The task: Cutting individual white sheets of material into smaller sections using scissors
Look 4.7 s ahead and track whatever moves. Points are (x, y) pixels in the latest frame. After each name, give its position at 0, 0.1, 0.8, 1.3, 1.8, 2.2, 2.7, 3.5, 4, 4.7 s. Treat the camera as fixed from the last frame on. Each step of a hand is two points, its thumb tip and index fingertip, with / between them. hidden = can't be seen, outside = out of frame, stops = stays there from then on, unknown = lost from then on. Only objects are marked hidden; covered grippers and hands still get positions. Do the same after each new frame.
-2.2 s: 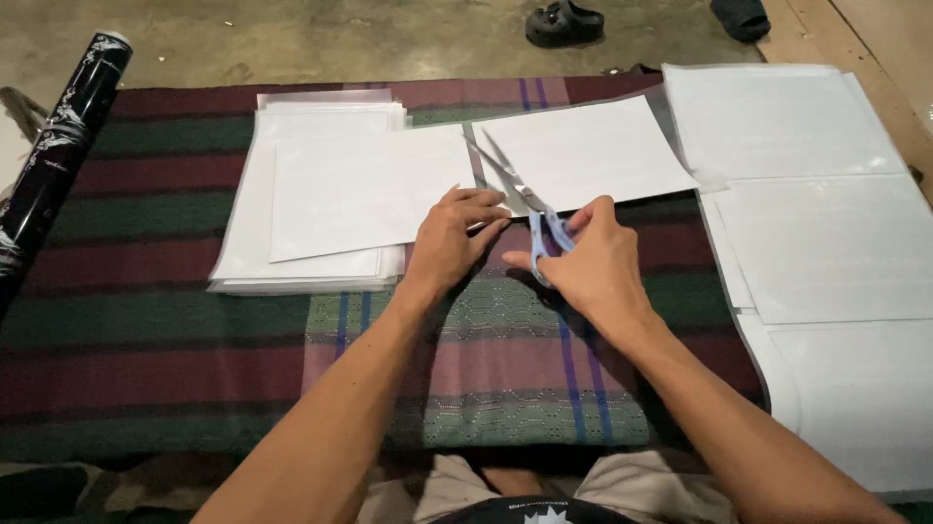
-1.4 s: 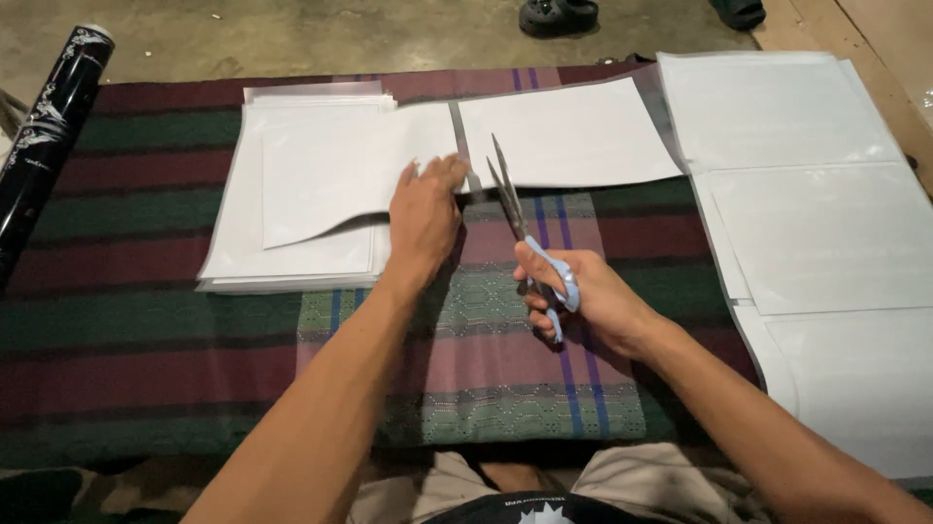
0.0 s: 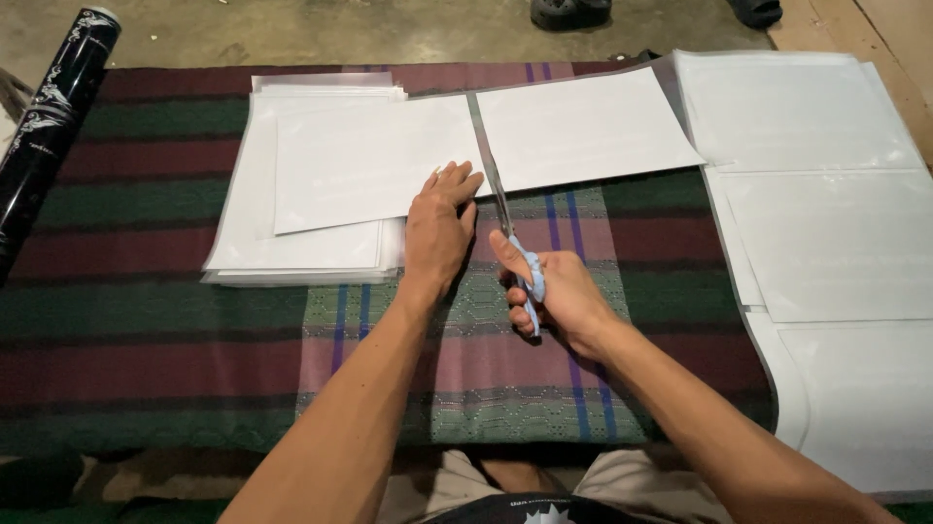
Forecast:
scissors with light blue handles: (510, 239) (511, 239) (514, 243) (507, 216) (502, 199) (500, 189) (496, 175) (495, 172) (489, 160) (490, 159)
right hand: (489, 235)/(500, 281) (491, 239)/(502, 284) (491, 246)/(510, 283) (484, 212)/(501, 248) (480, 195)/(498, 238) (479, 191)/(497, 230) (472, 169)/(489, 212) (467, 166)/(488, 207) (466, 146)/(483, 197) (467, 147)/(490, 194)

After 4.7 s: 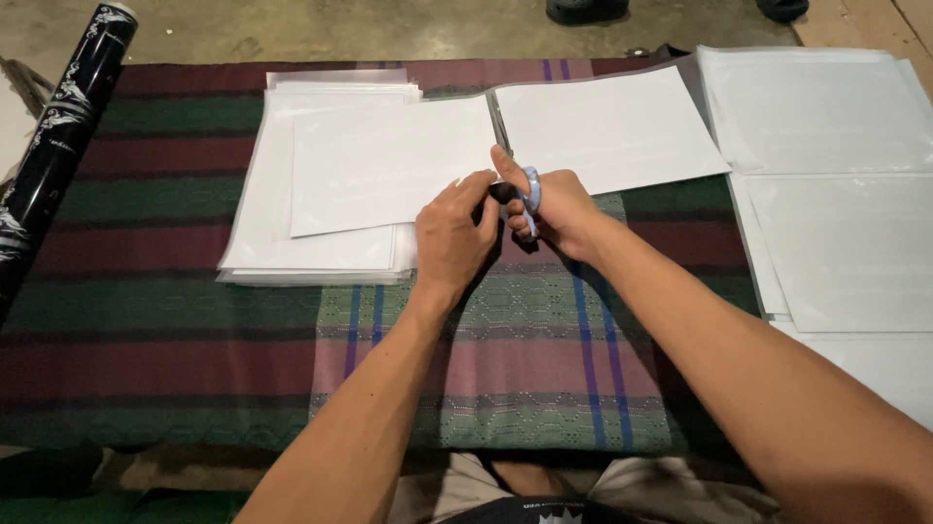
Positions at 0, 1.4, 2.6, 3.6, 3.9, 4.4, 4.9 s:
scissors with light blue handles: (512, 159) (541, 140) (554, 153) (555, 149) (560, 150) (557, 153) (564, 150)
white laminated sheet: (395, 163) (399, 166) (413, 163) (294, 151) (321, 159) (321, 170) (327, 170)
left hand: (494, 195)/(496, 179) (473, 171)/(483, 199) (355, 170)/(316, 162) (278, 192)/(240, 229) (306, 207)/(266, 232) (307, 222)/(267, 242) (308, 217)/(254, 242)
right hand: (489, 146)/(511, 194) (544, 196)/(549, 180) (522, 209)/(577, 176) (524, 208)/(581, 169) (519, 218)/(585, 160) (525, 219)/(582, 154) (532, 213)/(590, 153)

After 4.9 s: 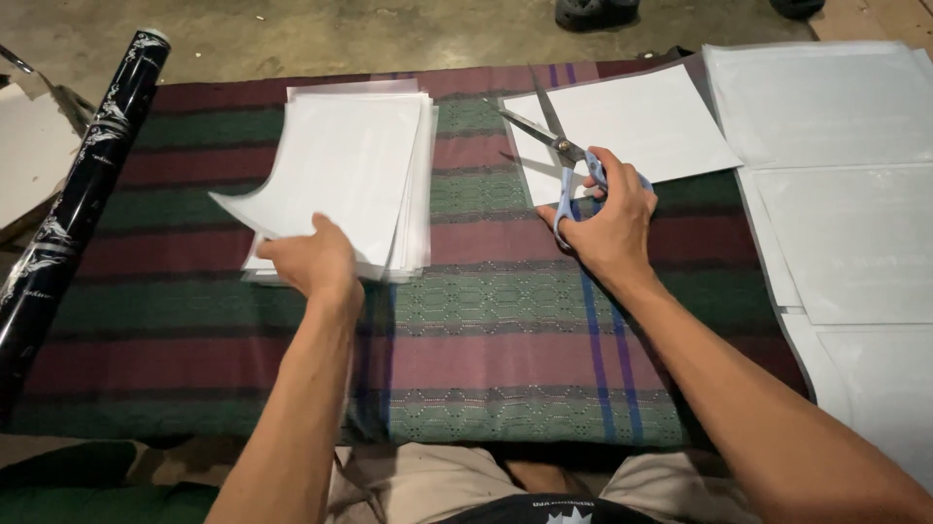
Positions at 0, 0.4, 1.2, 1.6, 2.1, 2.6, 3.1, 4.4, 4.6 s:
scissors with light blue handles: (566, 150) (582, 145) (607, 145) (622, 139) (622, 134) (606, 139) stops
white laminated sheet: (620, 130) (620, 130) (620, 130) (620, 130) (616, 130) (417, 139) (339, 169) stops
left hand: (323, 221)/(274, 245) (399, 202)/(366, 176) (431, 195)/(388, 156) (551, 144)/(500, 112) (539, 140)/(526, 138) (369, 171)/(341, 168) (298, 230)/(277, 238) (333, 257)/(320, 261) (340, 228)/(306, 253)
right hand: (537, 212)/(592, 152) (553, 205)/(606, 153) (573, 197)/(628, 154) (581, 197)/(642, 153) (581, 188)/(638, 148) (579, 198)/(631, 156) stops

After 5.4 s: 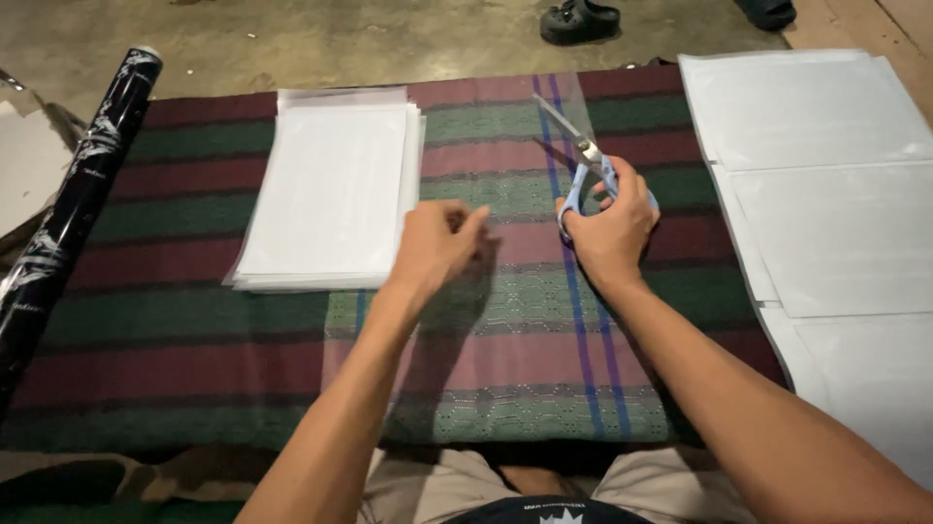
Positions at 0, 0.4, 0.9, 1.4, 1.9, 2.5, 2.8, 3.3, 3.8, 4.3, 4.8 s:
scissors with light blue handles: (589, 153) (620, 193) (640, 204) stops
laminated strip of three white sheets: (840, 239) (840, 239) (840, 239) (840, 239) (859, 235) (881, 225) (891, 214) (889, 220) (869, 232) (669, 159) (575, 122)
left hand: (484, 215)/(484, 239) (576, 215)/(575, 212) (559, 216)/(559, 209) (554, 208)/(555, 208) (555, 205)/(562, 209) (553, 207)/(561, 208) (557, 207)/(557, 209) (557, 201)/(557, 209) (628, 204)/(631, 216) (552, 176)/(523, 185) (469, 164)/(449, 181)
right hand: (565, 207)/(607, 164) (624, 243)/(643, 229) (650, 247)/(666, 222) (724, 177)/(774, 166) (741, 174)/(757, 186) (764, 175)/(777, 143) (761, 139)/(760, 131) (756, 152)/(767, 116) (728, 164)/(728, 167) (587, 209)/(582, 195) (632, 240)/(641, 227)

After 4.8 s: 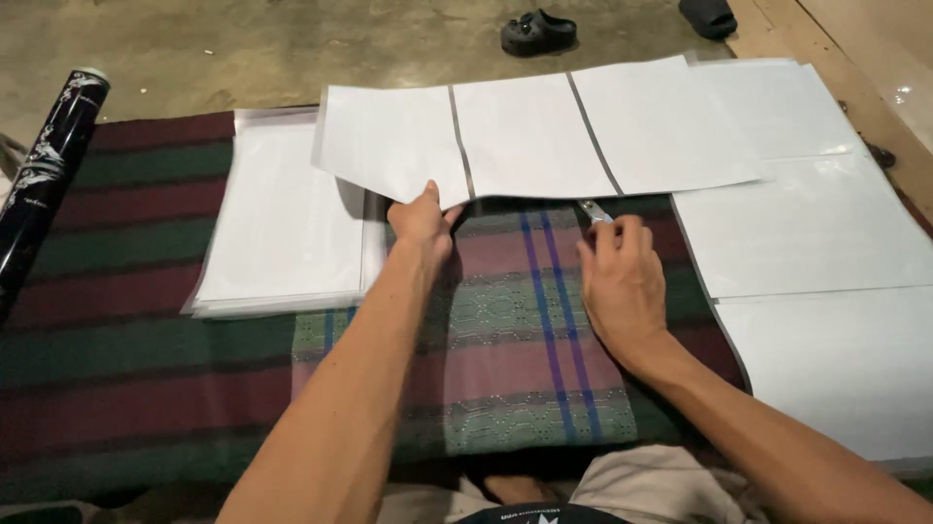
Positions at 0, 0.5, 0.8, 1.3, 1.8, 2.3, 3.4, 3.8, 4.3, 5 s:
scissors with light blue handles: (598, 217) (594, 218) (573, 254) (508, 274) (497, 281) (509, 285) (501, 303) (485, 258) stops
laminated strip of three white sheets: (529, 137) (525, 141) (524, 144) (518, 142) (525, 149) (524, 159) (520, 160) stops
left hand: (429, 181)/(411, 198) (443, 188)/(419, 195) (435, 181)/(424, 192) (428, 184)/(427, 195) (432, 195)/(427, 203) (446, 204)/(437, 214) (453, 213)/(444, 221) stops
right hand: (590, 249)/(597, 236) (601, 269)/(613, 232) (583, 282)/(581, 264) (548, 330)/(530, 299) (491, 323)/(492, 318) (499, 283)/(497, 324) (487, 300)/(489, 348) (470, 250)/(469, 295) (466, 254)/(470, 299) (461, 261)/(471, 304)

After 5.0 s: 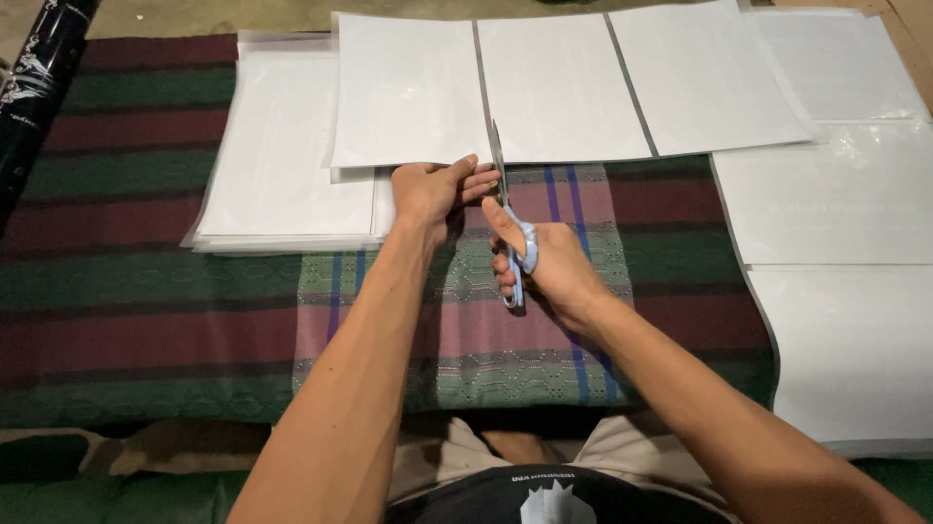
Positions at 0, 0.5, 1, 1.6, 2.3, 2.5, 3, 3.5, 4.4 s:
scissors with light blue handles: (506, 207) (506, 210) (506, 187) (504, 184) (505, 171) (505, 167) (503, 158) (504, 158) (521, 173)
left hand: (476, 156)/(469, 169) (478, 156)/(470, 169) (473, 159)/(461, 174) (483, 161)/(473, 175) (480, 169)/(471, 180) (477, 170)/(469, 180) (476, 166)/(474, 182) (479, 168)/(477, 182) (495, 181)/(491, 196)
right hand: (486, 203)/(492, 253) (477, 215)/(493, 260) (479, 178)/(490, 229) (479, 186)/(492, 232) (477, 169)/(492, 213) (481, 161)/(495, 206) (477, 152)/(488, 196) (478, 155)/(487, 198) (500, 161)/(512, 213)

